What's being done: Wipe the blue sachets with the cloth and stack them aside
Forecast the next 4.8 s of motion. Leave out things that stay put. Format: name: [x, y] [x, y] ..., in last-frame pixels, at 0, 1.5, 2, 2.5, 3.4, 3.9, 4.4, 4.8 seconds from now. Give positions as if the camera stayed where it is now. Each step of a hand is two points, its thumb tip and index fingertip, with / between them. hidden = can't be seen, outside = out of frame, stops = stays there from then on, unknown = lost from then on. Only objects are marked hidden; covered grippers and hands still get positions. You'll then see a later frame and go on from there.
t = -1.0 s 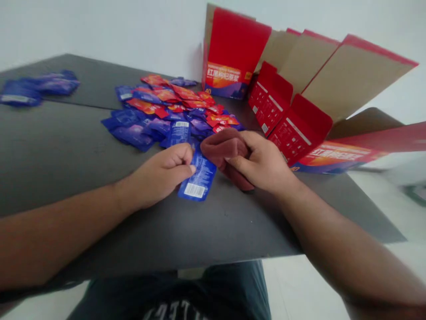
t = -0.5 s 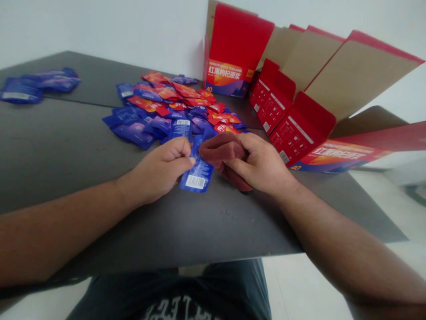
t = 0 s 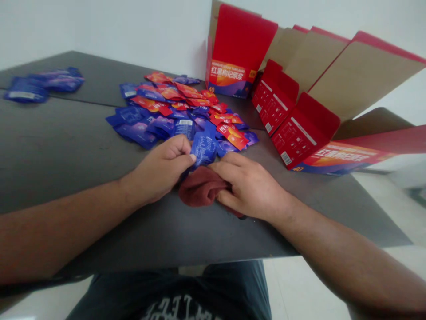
dark red cloth: [202, 187] [214, 167] [201, 184] [214, 166] [227, 152] [218, 165] [210, 175] [204, 183]
blue sachet: [201, 158] [199, 152] [201, 155] [200, 150] [201, 174] [198, 177] [199, 156] [202, 156]
left hand: [195, 160]/[187, 159] [195, 157]/[186, 157] [196, 158]/[188, 158] [194, 158]/[186, 157] [197, 167]/[188, 168] [195, 166]/[188, 165] [196, 164]/[188, 160] [196, 161]/[187, 159]
right hand: [221, 181]/[212, 174] [224, 176]/[218, 168] [219, 182]/[212, 175] [221, 174]/[221, 169] [230, 157]/[230, 149] [225, 166]/[226, 161] unknown

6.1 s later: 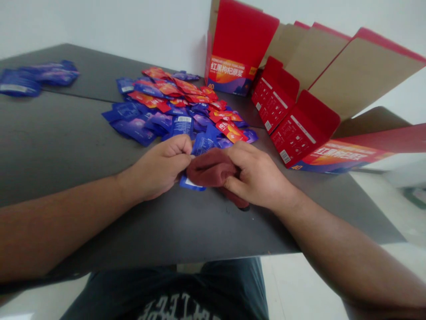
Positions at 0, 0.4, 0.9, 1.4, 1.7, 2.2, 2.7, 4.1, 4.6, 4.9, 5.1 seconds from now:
dark red cloth: [213, 170] [200, 188] [218, 157] [200, 187] [225, 152] [234, 142] [204, 181] [237, 145] [230, 151] stops
blue sachet: [199, 153] [201, 155] [197, 158] [201, 155] [199, 172] [201, 170] [202, 154] [194, 151] [108, 115] [61, 95] [20, 78]
left hand: [196, 163]/[187, 157] [196, 159]/[186, 156] [195, 160]/[185, 154] [196, 160]/[186, 157] [197, 165]/[187, 161] [196, 168]/[186, 168] [196, 162]/[187, 159] [190, 148]/[179, 147] unknown
right hand: [223, 175]/[223, 172] [220, 183]/[212, 176] [225, 168]/[228, 164] [219, 184]/[212, 178] [229, 161]/[226, 152] [235, 149]/[236, 144] [220, 179]/[221, 177] [237, 143]/[238, 140] [230, 148]/[227, 143] stops

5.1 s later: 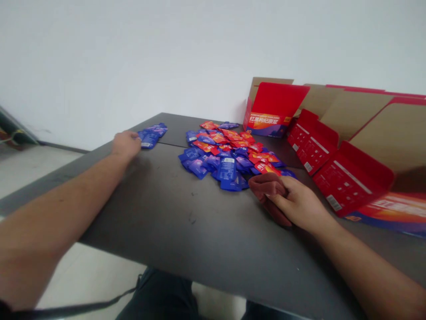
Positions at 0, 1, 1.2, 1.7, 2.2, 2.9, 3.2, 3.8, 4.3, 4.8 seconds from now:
dark red cloth: [268, 192] [265, 195] [264, 194] [272, 188] [258, 202] [260, 201] [259, 201] [266, 194] [268, 190] [260, 198]
blue sachet: [196, 167] [196, 170] [186, 170] [244, 196] [240, 208] stops
right hand: [268, 191]/[264, 185] [269, 194]/[267, 192] [268, 195]/[268, 193] [275, 189]/[273, 184] [270, 204]/[273, 205] [268, 201]/[269, 200] [267, 201]/[269, 200] [268, 197]/[266, 192] [270, 194]/[270, 188] [266, 199]/[269, 198]

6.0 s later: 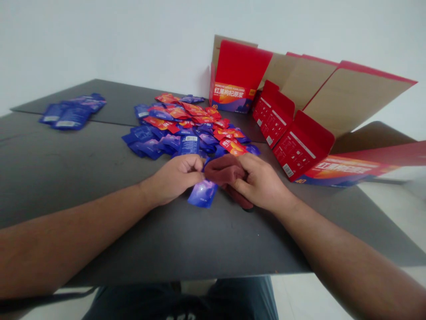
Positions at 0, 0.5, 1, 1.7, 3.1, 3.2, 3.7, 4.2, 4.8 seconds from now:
dark red cloth: [226, 172] [230, 167] [225, 172] [219, 180] [218, 182] [223, 176] [216, 186] [223, 174] [219, 177]
blue sachet: [204, 188] [204, 187] [204, 189] [205, 184] [204, 169] [204, 170] [204, 169] [204, 173] [205, 172]
left hand: [207, 177]/[197, 176] [206, 178]/[198, 177] [206, 178]/[197, 177] [206, 170]/[200, 174] [205, 164]/[196, 167] [205, 163]/[196, 166] [206, 164]/[196, 167] [207, 167]/[197, 169] [206, 169]/[198, 170]

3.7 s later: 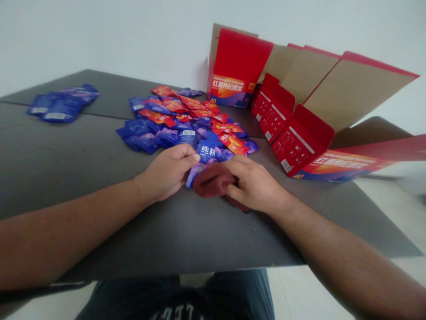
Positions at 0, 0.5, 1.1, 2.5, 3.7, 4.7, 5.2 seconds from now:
dark red cloth: [214, 181] [221, 169] [217, 172] [215, 181] [221, 169] [217, 175] [217, 175]
blue sachet: [202, 164] [202, 168] [203, 167] [201, 161] [201, 180] [199, 166] [199, 162]
left hand: [204, 159]/[194, 161] [205, 162]/[195, 163] [204, 164]/[196, 165] [201, 157]/[193, 159] [204, 167]/[197, 170] [202, 161]/[192, 162] [200, 158]/[191, 159]
right hand: [227, 182]/[222, 177] [228, 175]/[229, 172] [226, 178]/[228, 177] [229, 183]/[226, 180] [228, 176]/[229, 173] [226, 182]/[226, 178] [227, 181]/[228, 178]

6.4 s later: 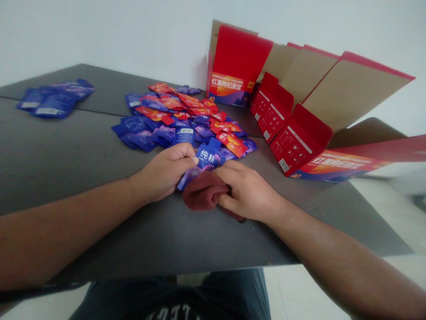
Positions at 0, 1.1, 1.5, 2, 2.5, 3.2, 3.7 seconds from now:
dark red cloth: [204, 192] [218, 169] [225, 162] [218, 170] [227, 159] [222, 164] [220, 166]
blue sachet: [199, 165] [193, 180] [203, 167] [200, 180] [203, 176] [201, 179] [200, 180]
left hand: [200, 163]/[192, 164] [212, 165]/[207, 161] [203, 158]/[199, 168] [203, 166]/[195, 169] stops
right hand: [220, 190]/[215, 186] [215, 172]/[216, 159] [226, 166]/[227, 157] [225, 173]/[229, 169] [229, 166]/[232, 163] [226, 171]/[228, 167] [226, 171]/[228, 168]

